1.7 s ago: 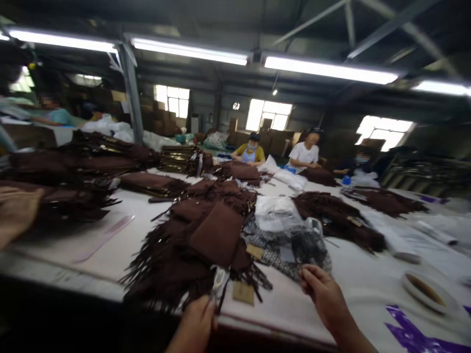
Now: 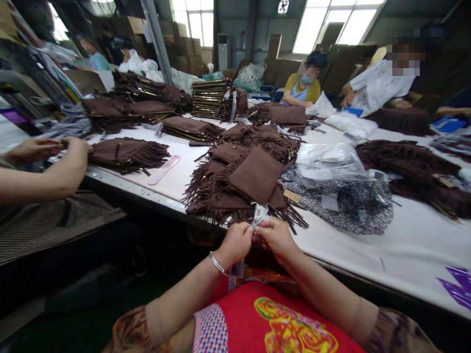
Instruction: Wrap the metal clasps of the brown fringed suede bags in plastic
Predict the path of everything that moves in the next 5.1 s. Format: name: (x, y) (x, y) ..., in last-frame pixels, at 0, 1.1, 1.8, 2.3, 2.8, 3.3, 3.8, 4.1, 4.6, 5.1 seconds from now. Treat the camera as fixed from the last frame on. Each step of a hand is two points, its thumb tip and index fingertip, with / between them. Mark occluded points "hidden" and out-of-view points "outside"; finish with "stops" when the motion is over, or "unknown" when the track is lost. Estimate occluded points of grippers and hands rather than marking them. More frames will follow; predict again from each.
left hand: (253, 228)/(254, 239) (250, 220)/(251, 225) (256, 223)/(257, 229) (253, 225)/(253, 230) (256, 227)/(253, 235) (266, 243)/(261, 248) (257, 235)/(253, 235) (262, 213)/(259, 223) (238, 201)/(237, 200) (260, 219)/(262, 231)
right hand: (253, 228)/(257, 230) (260, 218)/(259, 223) (261, 222)/(253, 227) (256, 218)/(250, 224) (257, 221)/(248, 221) (253, 225)/(246, 229) (275, 218)/(274, 215) (279, 212)/(277, 214) (258, 218)/(260, 225) (261, 220)/(258, 232)

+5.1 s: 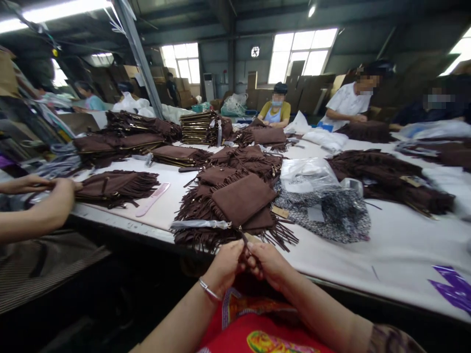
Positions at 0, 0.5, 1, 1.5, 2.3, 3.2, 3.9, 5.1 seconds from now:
small clear plastic wrap: hidden hidden hidden hidden (300, 178) (281, 202) (267, 255) (265, 271)
left hand: (246, 240)/(251, 253) (253, 238)/(253, 239) (255, 235)/(255, 238) (253, 235)/(254, 239) (253, 237)/(253, 241) (251, 237)/(251, 240) (249, 234)/(250, 235) (252, 236)/(254, 242)
right hand: (247, 242)/(247, 255) (276, 235)/(274, 240) (299, 191)/(298, 190) (296, 186)/(293, 186) (299, 186)/(296, 187) (282, 196)/(281, 201) (264, 256)/(276, 266) (260, 255)/(263, 262)

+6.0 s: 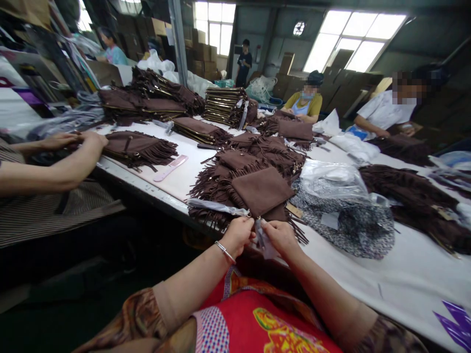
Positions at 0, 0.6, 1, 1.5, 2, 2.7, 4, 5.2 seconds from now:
brown fringed suede bag: (262, 190) (262, 190) (262, 190) (263, 192) (263, 196) (265, 197) (264, 198) (265, 202)
small clear plastic wrap: (265, 241) (260, 235) (264, 237) (269, 244) (262, 240) (263, 250) (262, 237) (265, 253)
left hand: (254, 220)/(256, 226) (254, 221)/(256, 223) (257, 226)/(256, 230) (269, 229)/(265, 233) unknown
right hand: (263, 222)/(266, 237) (262, 222)/(260, 230) (258, 218)/(259, 223) (260, 221)/(263, 227) (264, 229)/(265, 237) (269, 235)/(268, 240) (270, 233)/(264, 235) (266, 238)/(269, 242)

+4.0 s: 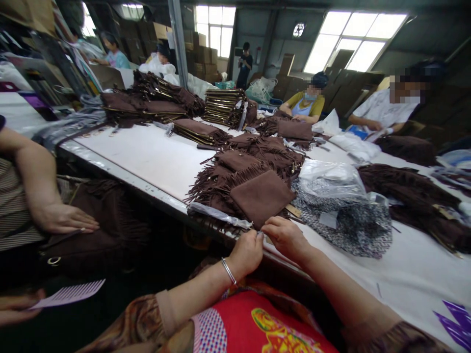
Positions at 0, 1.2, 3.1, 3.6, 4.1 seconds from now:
small clear plastic wrap: (260, 235) (262, 251) (269, 237) (270, 233) (265, 241)
left hand: (262, 234)/(261, 244) (267, 237)/(268, 248) (276, 236)/(267, 242) (275, 237)/(267, 244) (267, 239)/(265, 252)
right hand: (267, 232)/(261, 234) (263, 236)/(266, 240) (382, 225)/(377, 230) (378, 226)/(377, 233) unknown

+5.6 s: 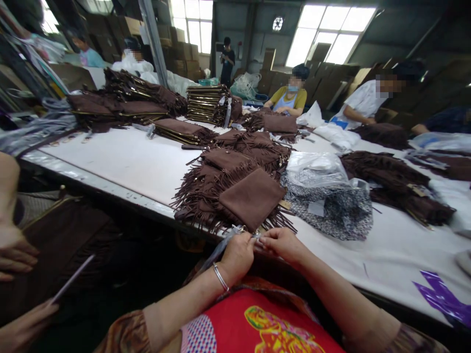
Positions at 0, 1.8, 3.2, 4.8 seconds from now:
brown fringed suede bag: (252, 197) (254, 200) (255, 194) (279, 122)
small clear plastic wrap: (255, 238) (263, 238) (265, 235) (269, 139)
left hand: (253, 238)/(253, 249) (261, 245)/(261, 250) (257, 199)/(261, 201) (275, 126)/(275, 120)

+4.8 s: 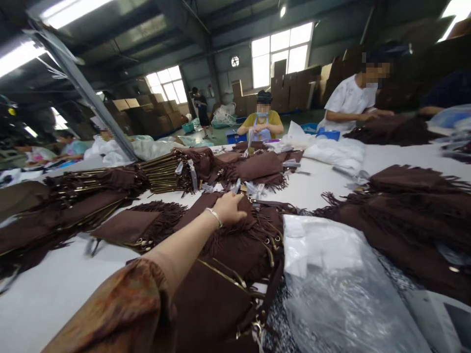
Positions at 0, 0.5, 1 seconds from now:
brown fringed suede bag: (237, 210) (236, 213) outside
left hand: (245, 211)/(243, 198) (222, 216)/(225, 214) outside

